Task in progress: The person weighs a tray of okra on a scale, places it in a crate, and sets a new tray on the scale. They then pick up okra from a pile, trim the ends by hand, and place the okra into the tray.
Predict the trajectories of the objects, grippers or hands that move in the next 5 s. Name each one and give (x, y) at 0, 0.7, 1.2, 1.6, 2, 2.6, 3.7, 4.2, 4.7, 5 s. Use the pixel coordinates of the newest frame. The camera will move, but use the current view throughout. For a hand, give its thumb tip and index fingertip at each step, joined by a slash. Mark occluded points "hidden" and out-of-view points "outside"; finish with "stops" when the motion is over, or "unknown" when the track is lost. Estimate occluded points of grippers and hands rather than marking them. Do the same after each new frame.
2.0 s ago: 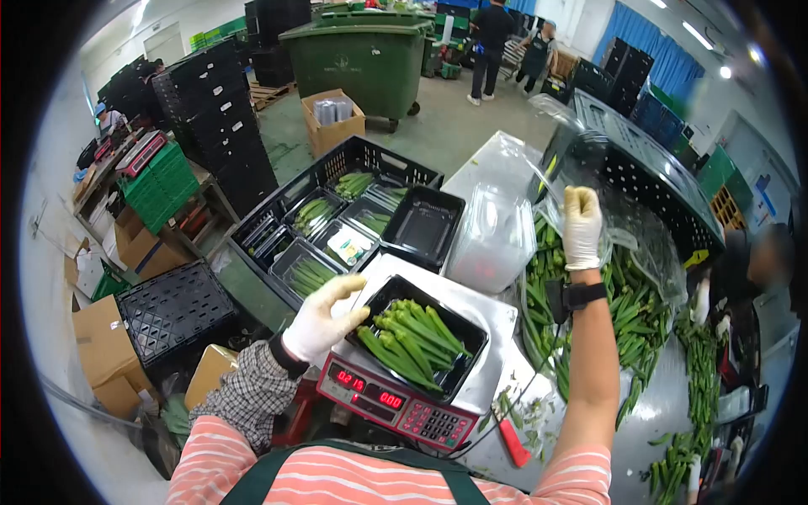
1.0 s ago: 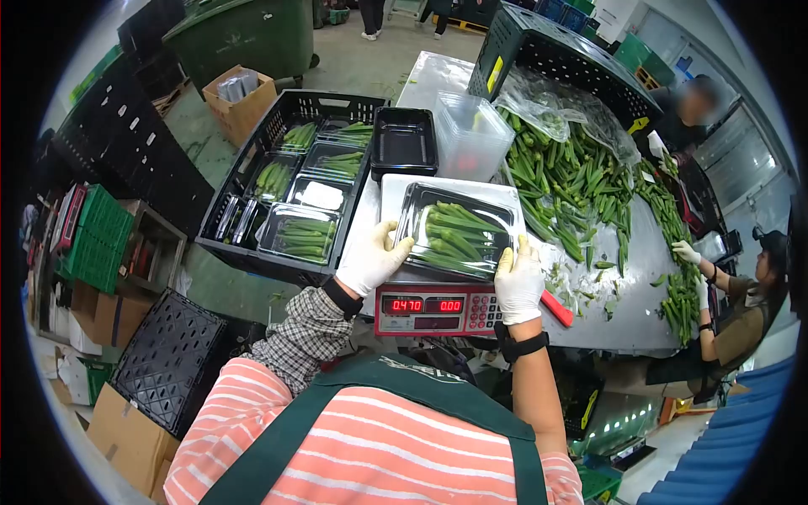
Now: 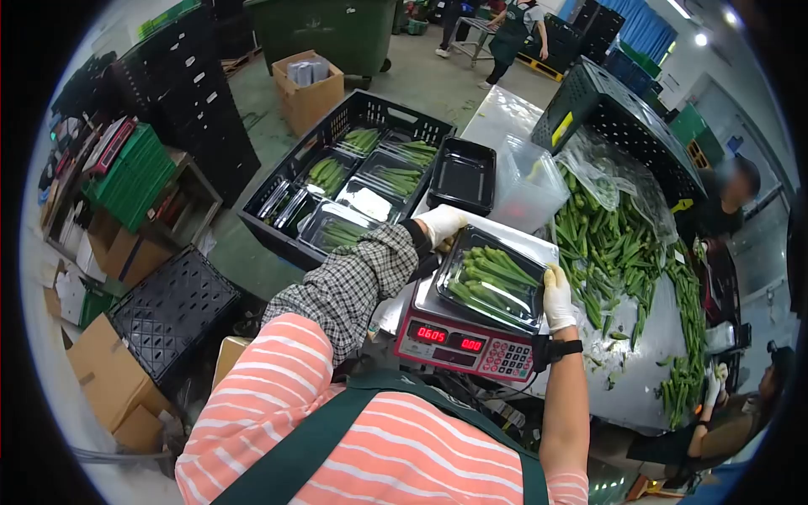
black tray of okra: (492, 279) (493, 284) (359, 160) (369, 194) (375, 194) (375, 194) (375, 194) hidden hidden hidden
clear plastic lid: (492, 275) (493, 280) (358, 156) (370, 191) (375, 192) (375, 192) (375, 192) hidden hidden hidden
black plastic tray: (463, 174) (463, 174) (463, 174) (463, 174) (463, 174) (473, 166) (476, 273) stops
left hand: (470, 220)/(467, 230) (442, 278)/(443, 288) (322, 162)/(327, 166) (346, 180)/(343, 186) (349, 180)/(336, 164) (331, 231)/(333, 215) (562, 401)/(566, 394) (634, 355)/(628, 352) (635, 338)/(634, 338) (629, 332)/(625, 332)
right hand: (548, 271)/(546, 264) (550, 311)/(536, 313) (500, 232)/(494, 221) (538, 283)/(529, 282) (503, 186)/(505, 177) (475, 191)/(472, 188) (620, 369)/(620, 364) (629, 352)/(627, 349) (644, 350)/(639, 350) (643, 304)/(645, 299)

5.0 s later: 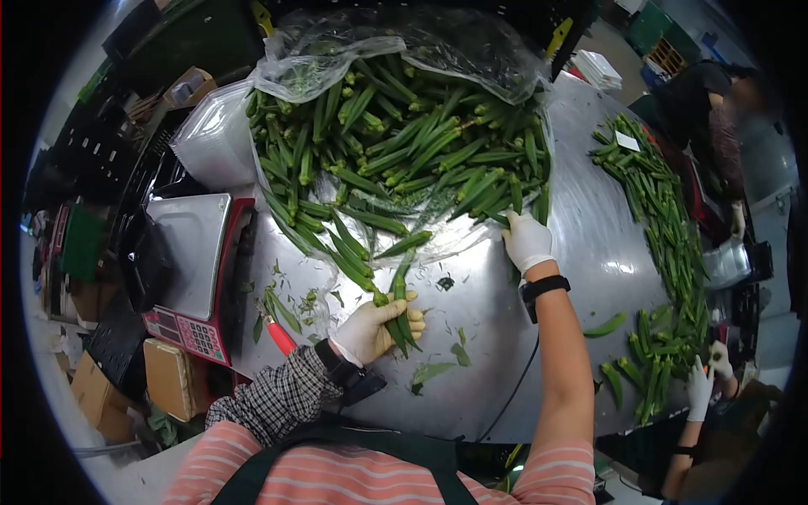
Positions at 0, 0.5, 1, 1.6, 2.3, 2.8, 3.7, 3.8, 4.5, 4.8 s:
bunch of green okra: (395, 317) (381, 311) (372, 291) (318, 295) (302, 304) (317, 300) (144, 251) stops
green okra pod: hidden hidden hidden hidden hidden hidden hidden hidden (383, 253) (317, 304)
left hand: (400, 300)/(415, 297) (382, 300)/(398, 291) (366, 280)/(387, 272) (305, 281)/(327, 265) (285, 302)/(313, 281) (292, 295)/(324, 276) (126, 245)/(135, 247) (109, 258)/(115, 251) (293, 257)/(340, 278) (308, 290)/(319, 286)
right hand: (506, 230)/(511, 220) (478, 195)/(486, 180) (378, 311)/(371, 262) (416, 163)/(425, 153) (406, 145)/(400, 137) (348, 305)/(314, 281) (303, 284)/(298, 267) (383, 215)/(397, 208) (374, 253)/(371, 240) (455, 140)/(464, 141)

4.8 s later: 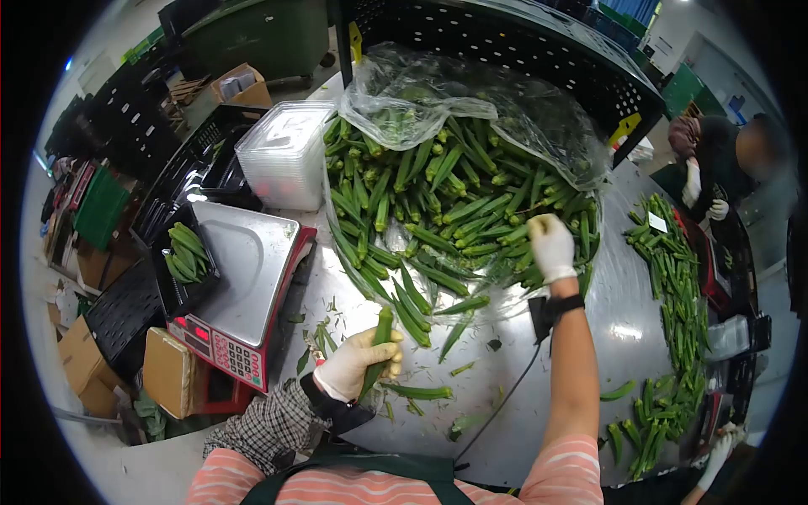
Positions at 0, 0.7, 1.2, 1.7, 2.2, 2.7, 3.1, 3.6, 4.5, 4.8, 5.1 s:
green okra pod: (377, 350) (186, 243) stops
long green okra pod: (518, 234) (473, 269) (330, 377) outside hidden hidden hidden hidden hidden hidden hidden
bunch of green okra: hidden hidden hidden hidden hidden (355, 354) (375, 370) (343, 379) (394, 346) (373, 351) (386, 364)
short green okra pod: hidden hidden hidden hidden hidden hidden hidden hidden (438, 309) (479, 305) outside
left hand: (393, 345)/(401, 341) (174, 261)/(159, 233) (193, 382)/(180, 347) (276, 426)/(281, 407) (303, 433)/(309, 417) (337, 377)/(342, 368) (352, 382)/(356, 360) (321, 382)/(335, 374) (380, 378)/(385, 364) (336, 356)/(356, 343) (359, 371)/(381, 360)
right hand: (531, 220)/(536, 221) (506, 316)/(502, 335) (375, 416)/(382, 434) outside (420, 347)/(434, 338) (418, 327)/(429, 320) (374, 355)/(380, 346) (423, 296)/(443, 296) (438, 300)/(453, 303) (469, 321)/(472, 329) (508, 503)/(517, 488)

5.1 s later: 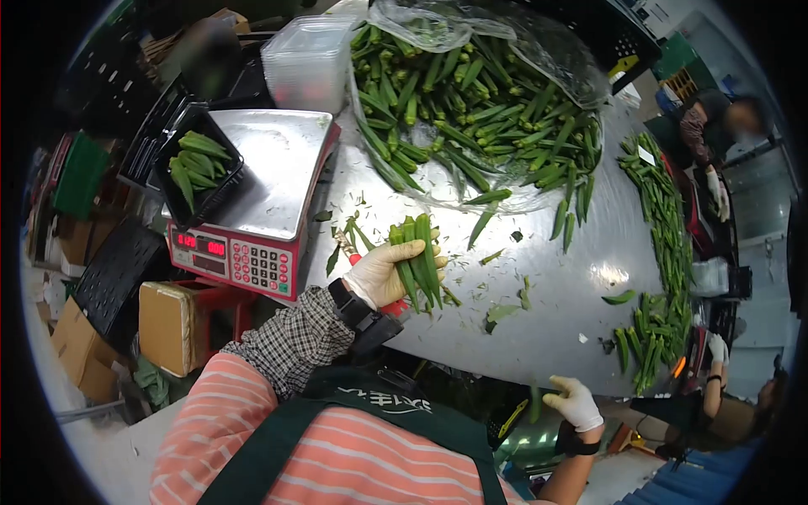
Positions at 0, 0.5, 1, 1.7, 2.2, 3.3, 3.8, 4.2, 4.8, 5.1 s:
bunch of green okra: (415, 260) (404, 250) (412, 251) (367, 272) (368, 251) (161, 178) stops
pair of green okra pods: hidden hidden hidden (393, 164) (470, 189) (186, 173) (186, 173) hidden hidden hidden
left hand: (418, 242)/(433, 234) (415, 239)/(420, 226) (420, 237)/(423, 226) (363, 266)/(376, 245) (379, 265)/(383, 233) (105, 195)/(129, 174) (111, 177)/(120, 161) (151, 170)/(157, 150) (125, 199)/(129, 185) (123, 193)/(129, 179)
right hand: (548, 396)/(553, 380) (510, 195)/(507, 188) (477, 190)/(485, 181) (397, 175)/(414, 163) (486, 209)/(489, 202) (173, 111)/(193, 97) (214, 161)/(224, 154) (186, 180)/(204, 179) (426, 217)/(444, 218) (289, 145)/(297, 135)

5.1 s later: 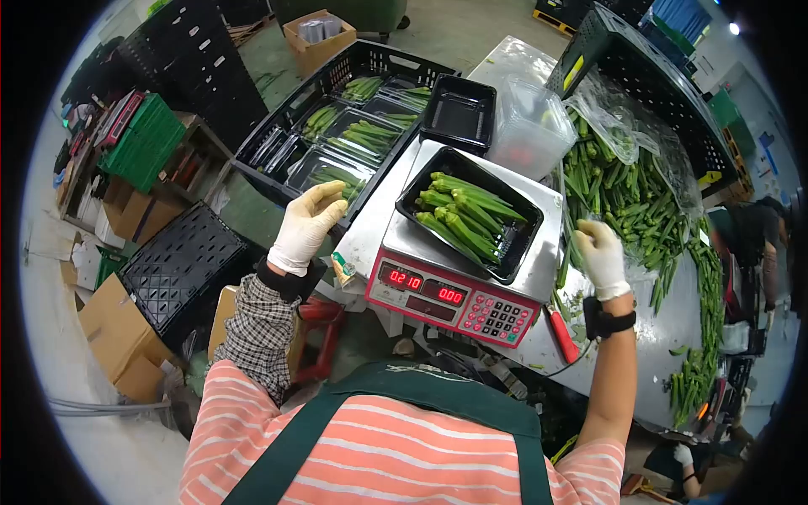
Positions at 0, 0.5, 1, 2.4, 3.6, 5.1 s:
black plastic tray: (470, 215) (470, 215) (470, 215) (470, 215) (472, 216) (464, 233)
clear plastic lid: (535, 117) (535, 117) (531, 115) (483, 107) (475, 211) (464, 229)
left hand: (345, 206)/(342, 187) (333, 215)/(333, 199) (313, 268)/(313, 255) (410, 152)/(395, 110) (431, 152)/(424, 168) (408, 220)/(424, 192)
right hand: (579, 233)/(581, 224) (565, 204)/(563, 199) (570, 138)/(565, 132) (582, 164)/(568, 169) (530, 240)/(544, 232) (560, 232)/(529, 214)

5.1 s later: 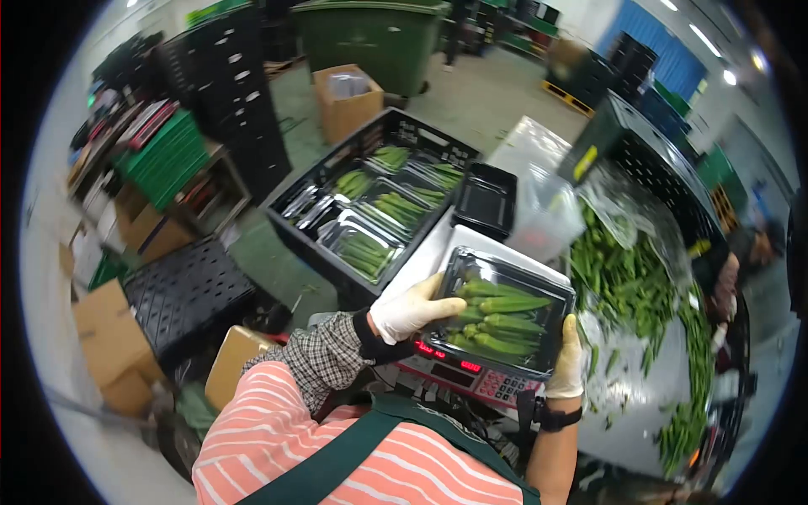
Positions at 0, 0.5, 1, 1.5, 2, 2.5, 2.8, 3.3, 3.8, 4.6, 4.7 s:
black plastic tray: (499, 316) (286, 201) (301, 197) stops
clear plastic lid: (499, 312) (285, 198) (300, 194) stops
empty black plastic tray: (486, 199) (486, 199) (486, 199) (486, 199) (491, 189) (484, 282) stops
bunch of green okra: (496, 321) (284, 203) (300, 198) (302, 195) (302, 195) (302, 195) hidden hidden hidden hidden hidden
small bunch of green okra: hidden hidden hidden hidden hidden (650, 360) (650, 360) (645, 352) (616, 368) (610, 355) (609, 359)
left hand: (462, 305)/(469, 280) (271, 208)/(268, 213) (281, 201)/(281, 213) (267, 217)/(260, 213) (308, 262)/(310, 255) (454, 310)/(461, 299) (578, 398)/(579, 398) (624, 396)/(622, 397) (623, 364)/(622, 364) (618, 358)/(615, 347) (617, 363)/(612, 350)
right hand: (575, 317)/(550, 301) (558, 342)/(535, 329) (563, 340)/(545, 335) (550, 248)/(552, 237) (495, 223)/(500, 217) (543, 345)/(538, 321) (642, 373)/(644, 369) (644, 359)/(646, 362) (658, 345)/(659, 342) (654, 298)/(653, 302) (646, 297)/(645, 304)

